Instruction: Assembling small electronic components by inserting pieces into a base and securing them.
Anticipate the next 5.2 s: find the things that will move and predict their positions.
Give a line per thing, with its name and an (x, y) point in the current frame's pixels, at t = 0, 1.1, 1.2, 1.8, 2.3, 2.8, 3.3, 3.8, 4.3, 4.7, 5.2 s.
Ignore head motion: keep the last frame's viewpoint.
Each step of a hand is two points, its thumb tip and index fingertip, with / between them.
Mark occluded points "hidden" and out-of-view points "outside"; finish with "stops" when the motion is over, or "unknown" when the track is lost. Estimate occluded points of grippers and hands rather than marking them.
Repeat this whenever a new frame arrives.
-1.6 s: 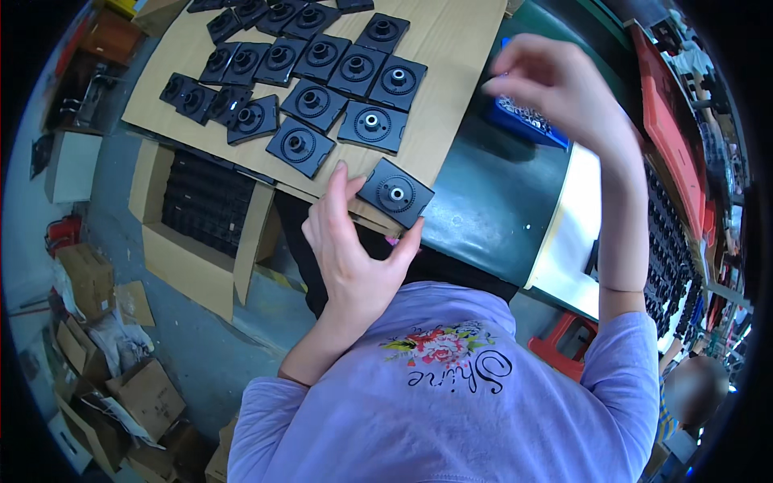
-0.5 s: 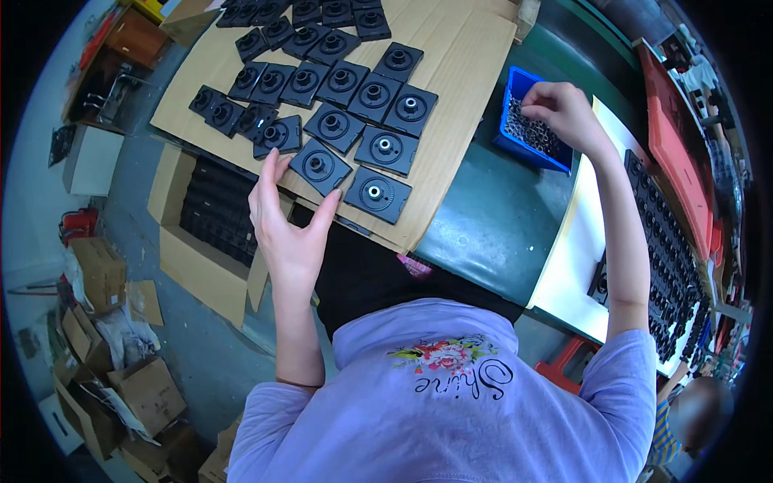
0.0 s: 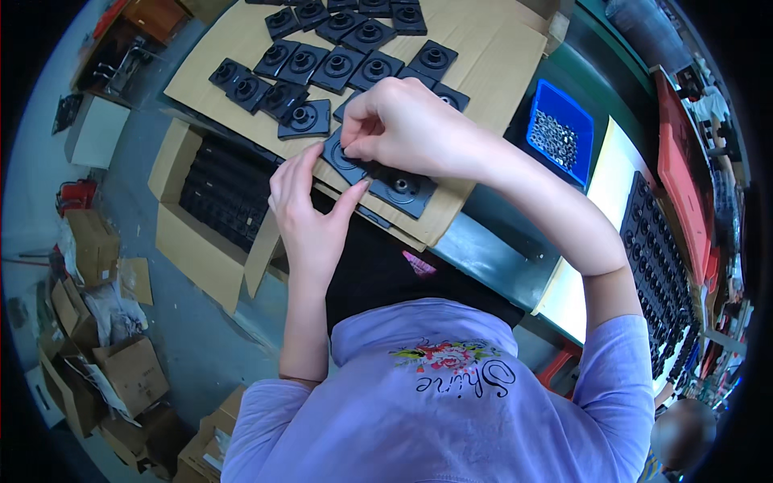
small silver nut: hidden hidden hidden hidden (384, 101) (362, 114) (363, 113) hidden hidden hidden hidden
small silver nut: hidden hidden hidden hidden hidden hidden hidden hidden (529, 91) (404, 90) (407, 89)
left hand: (358, 186)/(320, 147) (357, 187)/(330, 152) (353, 187)/(324, 154) (346, 187)/(318, 154) (360, 159)/(344, 133) (373, 160)/(355, 136) (369, 157)/(356, 133) (402, 131)/(390, 103) (425, 138)/(401, 108) (435, 144)/(404, 114) (438, 140)/(408, 113)
right hand: (352, 148)/(355, 141) (555, 81)/(566, 84) (555, 123)/(562, 113) (548, 138)/(546, 132) (397, 102)/(390, 95) (366, 107)/(364, 108) (366, 110)/(382, 93) (537, 134)/(537, 117) (536, 95)/(538, 91) (407, 84)/(412, 85) (416, 84)/(429, 74)

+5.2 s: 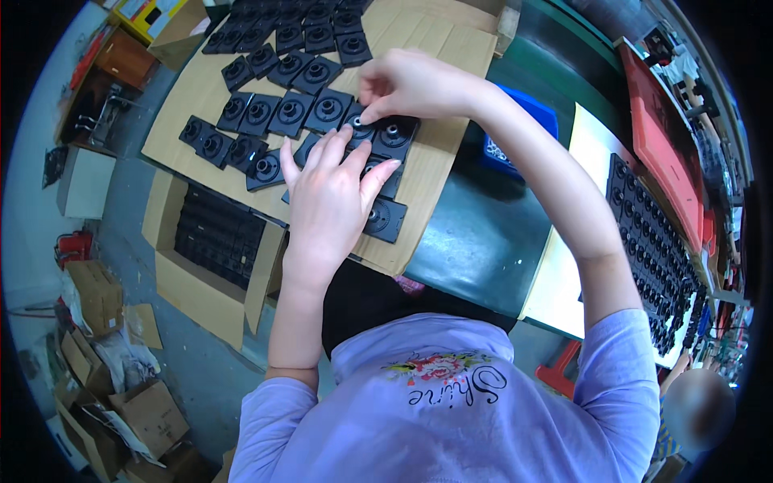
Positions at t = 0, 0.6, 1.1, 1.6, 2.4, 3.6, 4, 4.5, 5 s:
small silver nut: hidden hidden hidden (388, 84) (359, 83) (376, 79) stops
small silver nut: hidden hidden hidden hidden hidden hidden (390, 46) (352, 43) (347, 44)
left hand: (394, 168)/(362, 146) (394, 131)/(366, 107) (401, 133)/(369, 108) (411, 130)/(376, 104) (402, 118)/(364, 97) (411, 122)/(376, 96) (402, 101)/(362, 77) (404, 103)/(360, 71) (389, 107)/(353, 68)
right hand: (366, 115)/(378, 102) (500, 137)/(495, 119) (517, 125)/(513, 120) (378, 90)/(381, 90) (346, 87)/(353, 88) (521, 139)/(525, 136) (398, 51)/(398, 47) (350, 43)/(352, 44) (379, 31)/(393, 24)

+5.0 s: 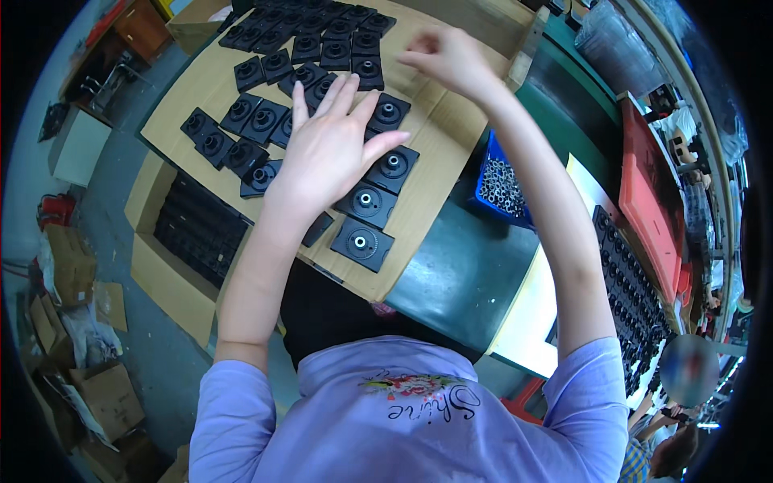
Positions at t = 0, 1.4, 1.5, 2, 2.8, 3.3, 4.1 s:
small silver nut: hidden hidden hidden hidden hidden (451, 207) (343, 121)
left hand: (396, 136)/(368, 91) (329, 210)/(325, 186) (326, 211)/(321, 188) (307, 219)/(312, 200) (323, 250)/(337, 232) (394, 226)/(435, 211) (277, 200)/(292, 177)
right hand: (400, 58)/(414, 53) (495, 194)/(494, 191) (496, 195)/(495, 193) (479, 209)/(479, 204) (493, 192)/(487, 184) (467, 212)/(461, 203) (339, 118)/(354, 120)

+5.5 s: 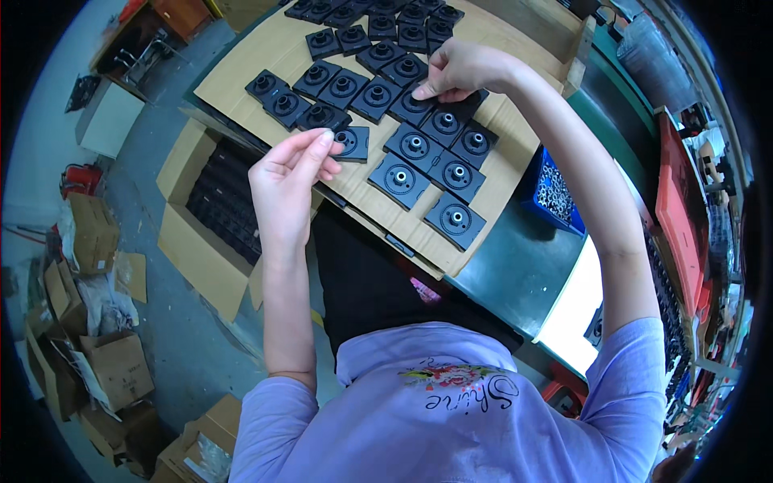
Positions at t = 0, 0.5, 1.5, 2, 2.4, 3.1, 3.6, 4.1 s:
small silver nut: hidden (345, 112) (378, 95) stops
small silver nut: hidden (340, 115) (331, 126) (339, 137) (340, 136) (335, 138) stops
left hand: (324, 139)/(327, 128) (334, 120)/(342, 110) (329, 129)/(325, 123) (336, 137)/(334, 137) (334, 136)/(331, 136) (336, 137)/(295, 137) (328, 131)/(326, 129) (330, 135)/(324, 140)
right hand: (409, 98)/(438, 92) (347, 116)/(345, 108) (377, 93)/(385, 88) (405, 79)/(417, 72) (535, 135)/(538, 136) (536, 187)/(539, 174) (534, 187)/(532, 174) (532, 186)/(532, 175)

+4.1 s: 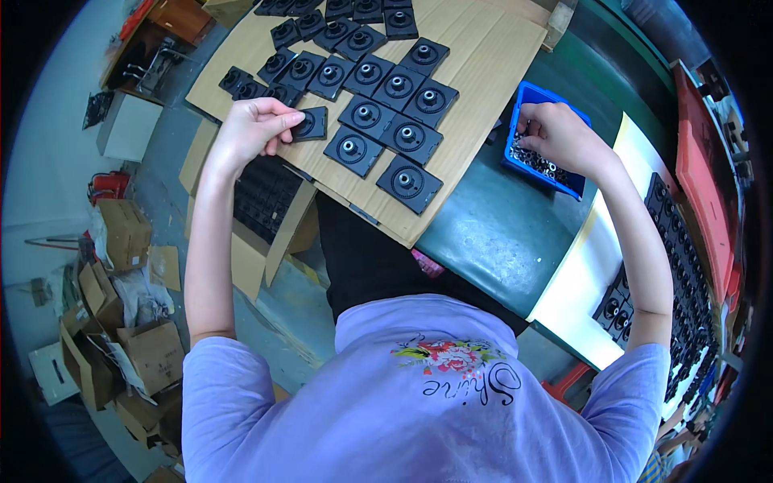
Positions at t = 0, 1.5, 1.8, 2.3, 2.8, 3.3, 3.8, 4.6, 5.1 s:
small silver nut: hidden hidden (510, 90) (302, 93) (268, 87) (292, 50) (314, 56) (312, 58) (306, 60)
small silver nut: hidden hidden hidden hidden (267, 89) (272, 94) (264, 76) (282, 83) (277, 85)
left hand: (301, 116)/(298, 122) (272, 101)/(267, 93) (394, 122)/(399, 104) (297, 100)/(302, 84) (258, 93)/(267, 81) (266, 95)/(275, 91) (261, 79)/(264, 77) (280, 82)/(281, 81) (277, 84)/(267, 89)
right hand: (524, 145)/(525, 133) (533, 141)/(531, 134) (514, 104)/(514, 97) (305, 96)/(314, 91) (272, 83)/(273, 84) (297, 53)/(301, 52) (317, 52)/(319, 53) (317, 52)/(323, 37) (515, 36)/(523, 33)

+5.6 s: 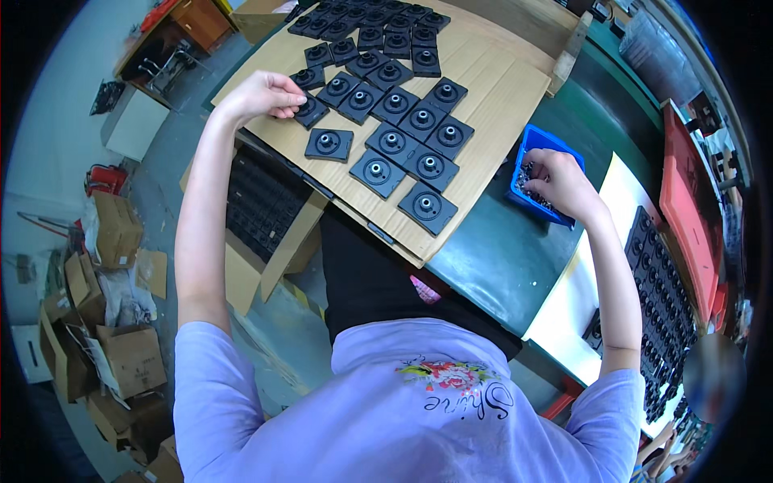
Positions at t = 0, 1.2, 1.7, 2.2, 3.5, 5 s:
small silver nut: hidden hidden (534, 164) (392, 64) (398, 73) (398, 73)
small silver nut: hidden hidden hidden hidden (381, 51) (368, 62)
left hand: (304, 97)/(300, 100) (359, 125)/(360, 109) (322, 173)/(323, 161) (310, 178)/(312, 166) (271, 188)/(277, 181) (302, 187)/(304, 179)
right hand: (529, 187)/(527, 168) (518, 194)/(520, 191) (538, 166)/(539, 164) (392, 64)/(396, 65) (380, 52)/(379, 55) (365, 63)/(378, 58)

